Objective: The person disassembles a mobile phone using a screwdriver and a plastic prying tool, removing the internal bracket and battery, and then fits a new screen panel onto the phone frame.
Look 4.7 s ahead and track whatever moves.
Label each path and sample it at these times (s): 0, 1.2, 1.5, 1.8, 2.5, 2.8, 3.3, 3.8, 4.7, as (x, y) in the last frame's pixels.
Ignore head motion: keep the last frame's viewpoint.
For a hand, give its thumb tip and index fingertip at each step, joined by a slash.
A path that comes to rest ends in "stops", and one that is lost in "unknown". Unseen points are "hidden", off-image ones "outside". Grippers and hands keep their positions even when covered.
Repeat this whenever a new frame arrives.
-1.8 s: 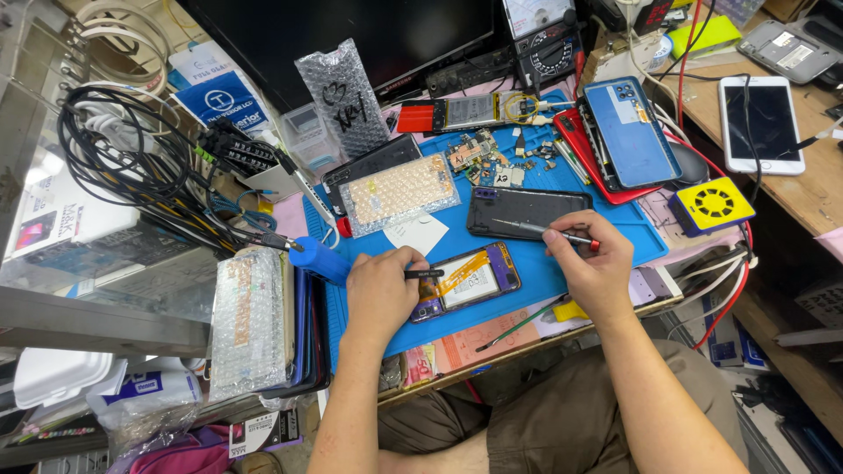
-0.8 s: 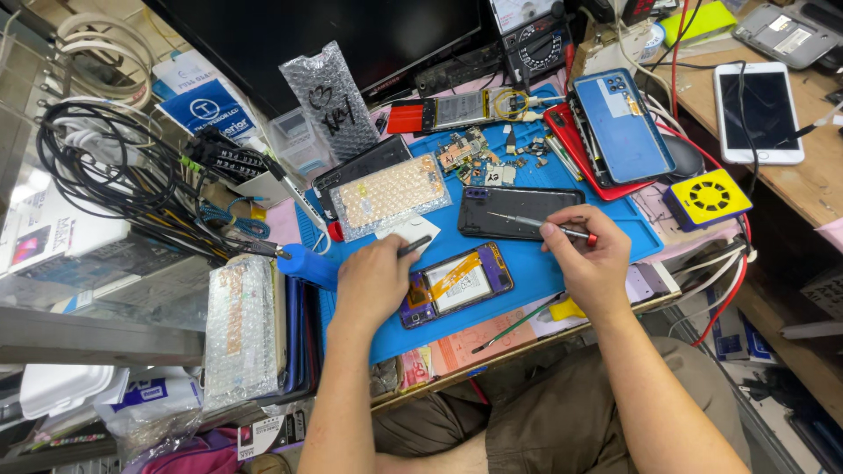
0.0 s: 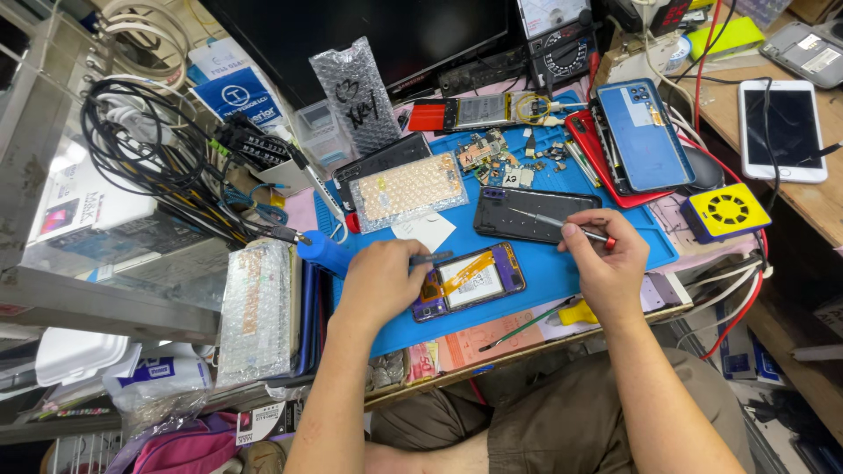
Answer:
black tweezers: (427, 258) (436, 257) (444, 267) (454, 271) (498, 191) (423, 219) (369, 303) (355, 291) (355, 289)
red-capped precision screwdriver: (562, 225) (566, 224) (566, 226) (566, 227) (571, 221) (571, 224) (532, 232) (422, 241) (388, 246)
left hand: (426, 266)/(423, 260) (429, 266)/(425, 260) (427, 273)/(423, 267) (434, 268)/(428, 260) (503, 202)/(493, 203) (429, 238)/(434, 225) (369, 305)/(368, 292) (366, 291)/(356, 281) (367, 289)/(356, 282)
right hand: (568, 228)/(572, 220) (572, 229)/(576, 219) (572, 228)/(576, 219) (572, 228)/(574, 220) (579, 222)/(582, 215) (579, 222)/(583, 214) (536, 238)/(567, 204) (427, 236)/(427, 235) (384, 245)/(386, 235)

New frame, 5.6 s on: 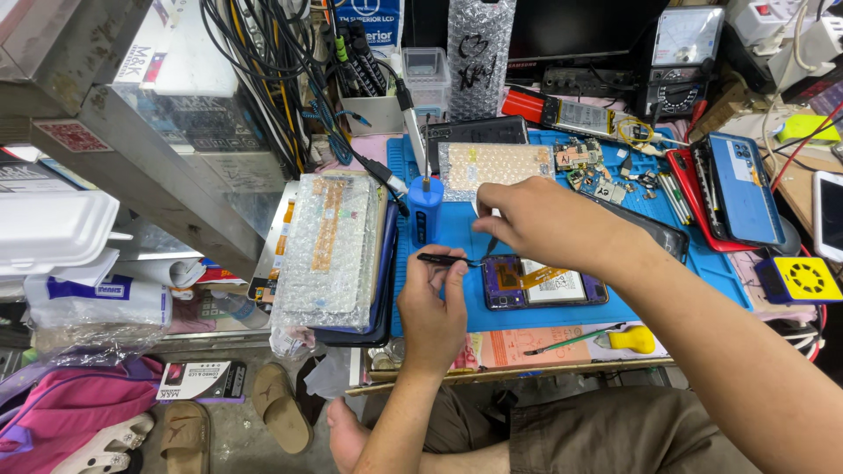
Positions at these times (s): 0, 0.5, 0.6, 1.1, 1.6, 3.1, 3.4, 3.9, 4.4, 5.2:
black tweezers: (448, 259) (451, 262) (451, 262) (452, 261) (452, 268) (449, 271) (451, 272) (451, 272) (448, 278) (455, 278)
red-capped precision screwdriver: (494, 237) (494, 235) (496, 233) (494, 230) (500, 227) (515, 231) (497, 235) (494, 234) (506, 239) (505, 243)
left hand: (460, 264)/(449, 251) (463, 266)/(453, 253) (462, 265)/(452, 253) (463, 264)/(453, 253) (464, 268)/(452, 259) (463, 270)/(447, 262) (464, 270)/(448, 263) (462, 271)/(449, 262) (460, 280)/(448, 269) (467, 282)/(456, 269)
right hand: (482, 238)/(491, 220) (488, 239)/(476, 218) (493, 248)/(479, 227) (483, 238)/(488, 214) (506, 229)/(494, 215) (505, 247)/(509, 231) (483, 250)/(496, 234) (479, 253)/(486, 233) (502, 248)/(489, 238) (511, 249)/(487, 240)

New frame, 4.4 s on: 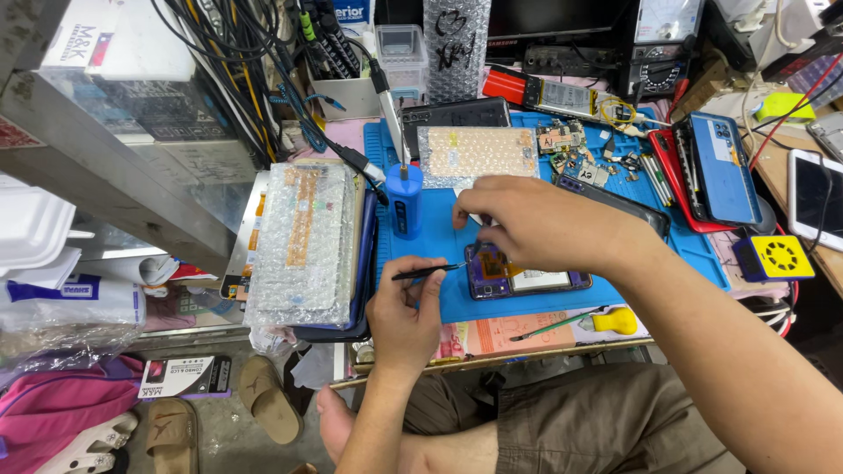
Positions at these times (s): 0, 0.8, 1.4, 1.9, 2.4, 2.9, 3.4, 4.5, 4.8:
black tweezers: (427, 271) (434, 270) (431, 271) (425, 270) (503, 232) (509, 224) (429, 271) (417, 274) (414, 275)
red-capped precision screwdriver: (483, 229) (482, 233) (485, 228) (636, 236) (669, 233) (660, 234) (640, 236) (648, 239) (650, 239)
left hand: (438, 273)/(426, 262) (446, 274)/(434, 261) (443, 273)/(432, 263) (438, 271)/(425, 261) (520, 236)/(508, 223) (523, 233)/(514, 216) (441, 275)/(429, 261) (430, 278)/(415, 264) (428, 276)/(412, 264)
right hand: (480, 239)/(466, 229) (489, 240)/(463, 231) (486, 236)/(482, 224) (639, 229)/(647, 220) (689, 239)/(702, 232) (672, 233)/(684, 227) (654, 233)/(664, 225) stops

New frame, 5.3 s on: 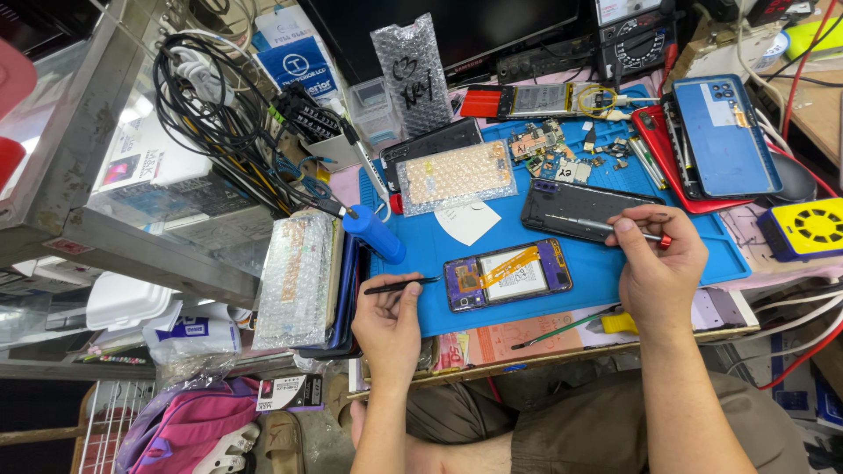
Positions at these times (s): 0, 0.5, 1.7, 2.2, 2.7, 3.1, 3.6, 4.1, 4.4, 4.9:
black tweezers: (400, 284) (406, 276) (509, 204) (511, 191) (512, 190) (406, 273) (403, 307) stops
red-capped precision screwdriver: (613, 229) (615, 224) (634, 224) (623, 226) (621, 223) (623, 221) (523, 267) (483, 283) (485, 282) (476, 287)
left hand: (414, 286)/(399, 276) (423, 275)/(410, 266) (529, 213)/(519, 201) (531, 188)/(517, 189) (534, 190)/(519, 188) (425, 280)/(409, 262) (416, 311)/(405, 299) stops
right hand: (622, 221)/(630, 211) (635, 217)/(644, 210) (654, 219)/(663, 210) (635, 223)/(641, 213) (635, 222)/(642, 213) (624, 225)/(671, 205) (531, 271)/(568, 245) (502, 285)/(515, 254) (503, 284)/(518, 254) (490, 293)/(503, 263)

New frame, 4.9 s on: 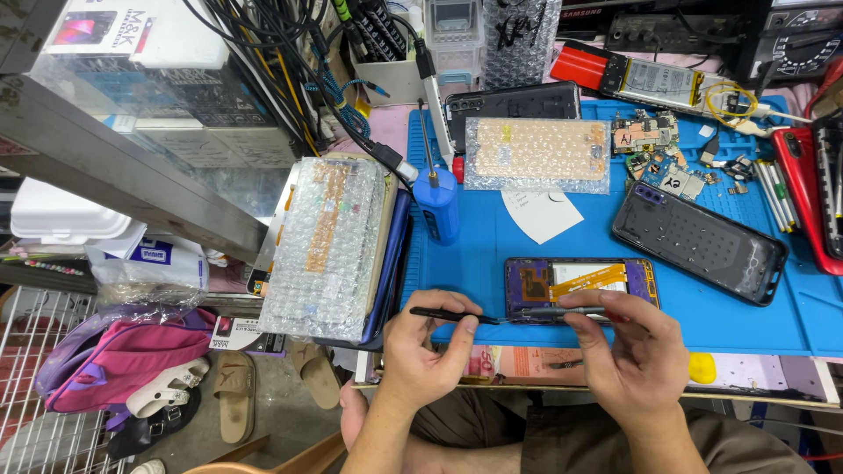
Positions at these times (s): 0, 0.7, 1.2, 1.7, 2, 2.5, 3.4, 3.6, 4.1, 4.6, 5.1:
black tweezers: (454, 316) (456, 319) (456, 319) (457, 320) (457, 321) (460, 321) (449, 327) (450, 328) (446, 315) (471, 310) hidden
red-capped precision screwdriver: (564, 313) (566, 318) (601, 313) (624, 303) (654, 285) (695, 278) (747, 304) (743, 310) (829, 331) outside outside
left hand: (470, 320)/(459, 304) (472, 322)/(460, 306) (474, 322)/(462, 307) (474, 323)/(461, 309) (475, 323)/(462, 309) (475, 325)/(463, 310) (464, 332)/(451, 312) (465, 331)/(451, 311) (466, 320)/(454, 301) (473, 316)/(461, 314) (556, 342)/(551, 276)
right hand: (576, 323)/(613, 296) (579, 325)/(609, 297) (618, 318)/(653, 288) (634, 311)/(674, 286) (664, 297)/(723, 282) (707, 287)/(767, 271) (752, 300)/(802, 272) (753, 306)/(800, 275) (795, 338)/(818, 296) (821, 309)/(842, 307) (834, 333)/outside

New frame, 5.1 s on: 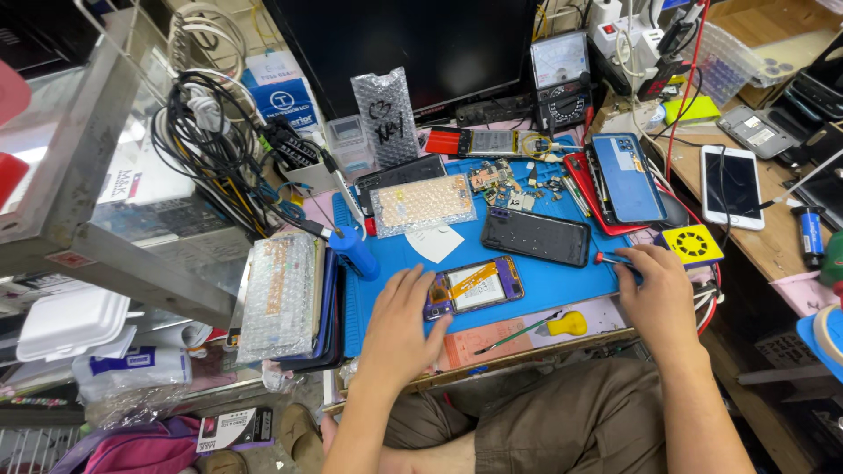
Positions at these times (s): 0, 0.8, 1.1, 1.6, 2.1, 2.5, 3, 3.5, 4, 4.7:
opened purple phone: (472, 287) (466, 286) (465, 291) (452, 286) (448, 296) (449, 304) (463, 306) (473, 321) (474, 321) (442, 293)
left hand: (446, 319)/(428, 275) (456, 322)/(451, 265) (441, 320)/(444, 250) (450, 270)/(437, 248) (439, 282)/(425, 244) (448, 314)/(422, 252) (482, 310)/(440, 235) (426, 278)/(434, 240) (452, 291)/(453, 261) (452, 322)/(447, 287)
right hand: (618, 267)/(619, 250) (487, 286)/(482, 251) (494, 290)/(498, 272) (483, 294)/(484, 290) (473, 302)/(470, 297) (469, 302)/(457, 292) (487, 291)/(440, 306) (498, 289)/(460, 315) (497, 293)/(470, 318) (487, 308)/(467, 264)

